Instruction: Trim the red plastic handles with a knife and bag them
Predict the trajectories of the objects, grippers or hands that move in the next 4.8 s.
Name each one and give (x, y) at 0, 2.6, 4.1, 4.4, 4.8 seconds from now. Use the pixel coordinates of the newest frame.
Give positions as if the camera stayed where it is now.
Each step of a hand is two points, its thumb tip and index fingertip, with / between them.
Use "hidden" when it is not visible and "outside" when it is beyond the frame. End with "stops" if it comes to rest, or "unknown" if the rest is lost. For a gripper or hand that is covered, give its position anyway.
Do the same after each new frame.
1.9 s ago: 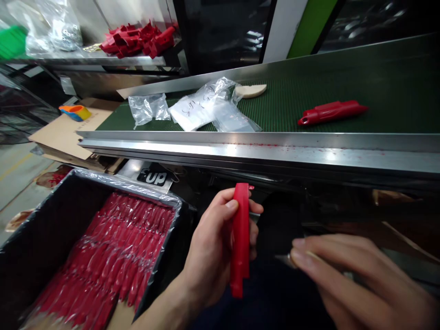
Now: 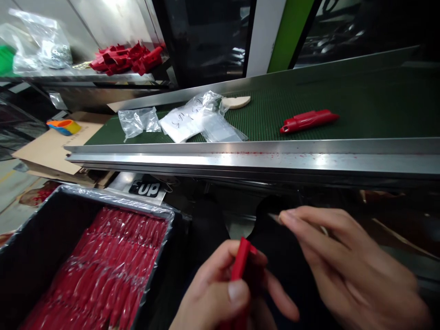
red plastic handle: (241, 280) (205, 236) (265, 236) (262, 233) (247, 229)
wooden-handled trimming knife: (306, 225) (358, 144) (380, 133) stops
left hand: (243, 280)/(266, 265) (204, 196)/(217, 190) (237, 256)/(248, 233) (228, 248)/(236, 225) (205, 227)/(220, 215)
right hand: (303, 244)/(282, 224) (378, 150)/(355, 128) (296, 197)/(290, 205) (298, 203)/(292, 212) (291, 226)/(283, 226)

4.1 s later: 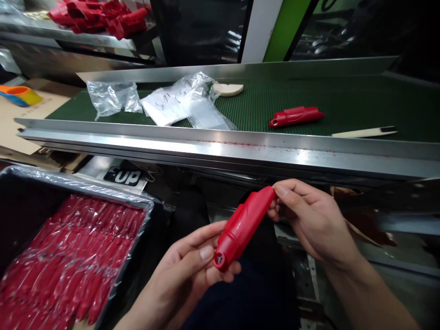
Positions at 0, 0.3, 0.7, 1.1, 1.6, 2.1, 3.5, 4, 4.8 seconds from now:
red plastic handle: (244, 227) (242, 224) (227, 220) (218, 224) (205, 224) (190, 209) hidden hidden (164, 224)
small clear plastic bag: hidden hidden hidden hidden hidden hidden (197, 111) (214, 97) (194, 207)
left hand: (214, 248)/(228, 225) (205, 240)/(217, 216) (184, 218)/(201, 206) (176, 216)/(195, 207) (165, 219)/(183, 205) (150, 203)/(170, 198) unknown
right hand: (279, 189)/(271, 197) (279, 196)/(273, 205) (271, 218)/(263, 218) (266, 233)/(256, 227) (251, 233)/(240, 226) (225, 208)/(222, 208) (208, 102)/(215, 107) (214, 98)/(221, 104) (207, 196)/(203, 187)

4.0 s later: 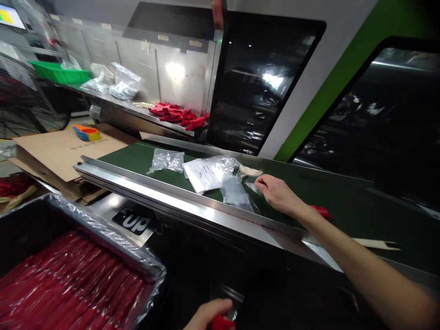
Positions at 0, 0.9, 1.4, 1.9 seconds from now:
red plastic handle: hidden (202, 310) (271, 303) outside
small clear plastic bag: (251, 183) (239, 297) (250, 325) (245, 319)
right hand: (253, 185)/(256, 188) (256, 287)/(251, 275) outside/(299, 302) outside

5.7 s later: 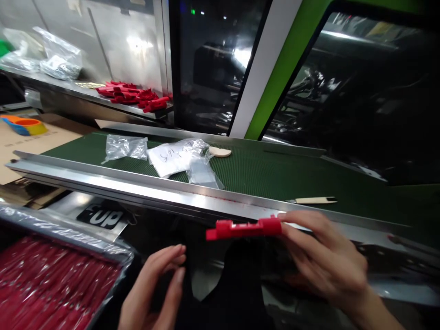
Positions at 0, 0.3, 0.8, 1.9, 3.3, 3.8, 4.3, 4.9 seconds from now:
red plastic handle: (246, 229) (223, 267) (214, 273) (190, 279) hidden hidden (165, 326) (187, 300)
small clear plastic bag: hidden hidden hidden hidden (199, 174) (216, 154) (193, 290) (203, 266)
right hand: (290, 232)/(277, 226) (270, 265)/(254, 260) (250, 272)/(240, 265) (222, 272)/(218, 281) (208, 171)/(208, 171) (237, 168)/(231, 164) (199, 289)/(198, 290) (192, 307)/(187, 298)

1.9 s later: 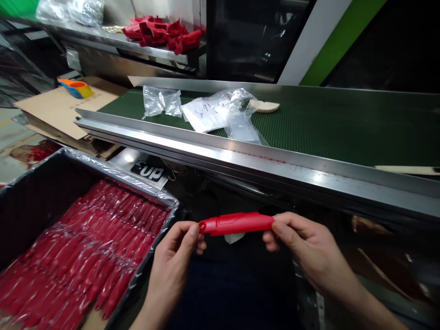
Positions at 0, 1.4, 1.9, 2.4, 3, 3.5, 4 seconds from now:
red plastic handle: (236, 224) hidden hidden (217, 254) (235, 240) (281, 246) (250, 246)
small clear plastic bag: hidden (239, 125) (278, 82) (240, 233) (247, 216) (252, 219) (224, 213)
right hand: (271, 223)/(265, 230) (251, 121)/(250, 122) (312, 102)/(303, 96) (247, 234)/(243, 234) (244, 246)/(237, 238) (308, 288)/(309, 272) (288, 276)/(266, 265)

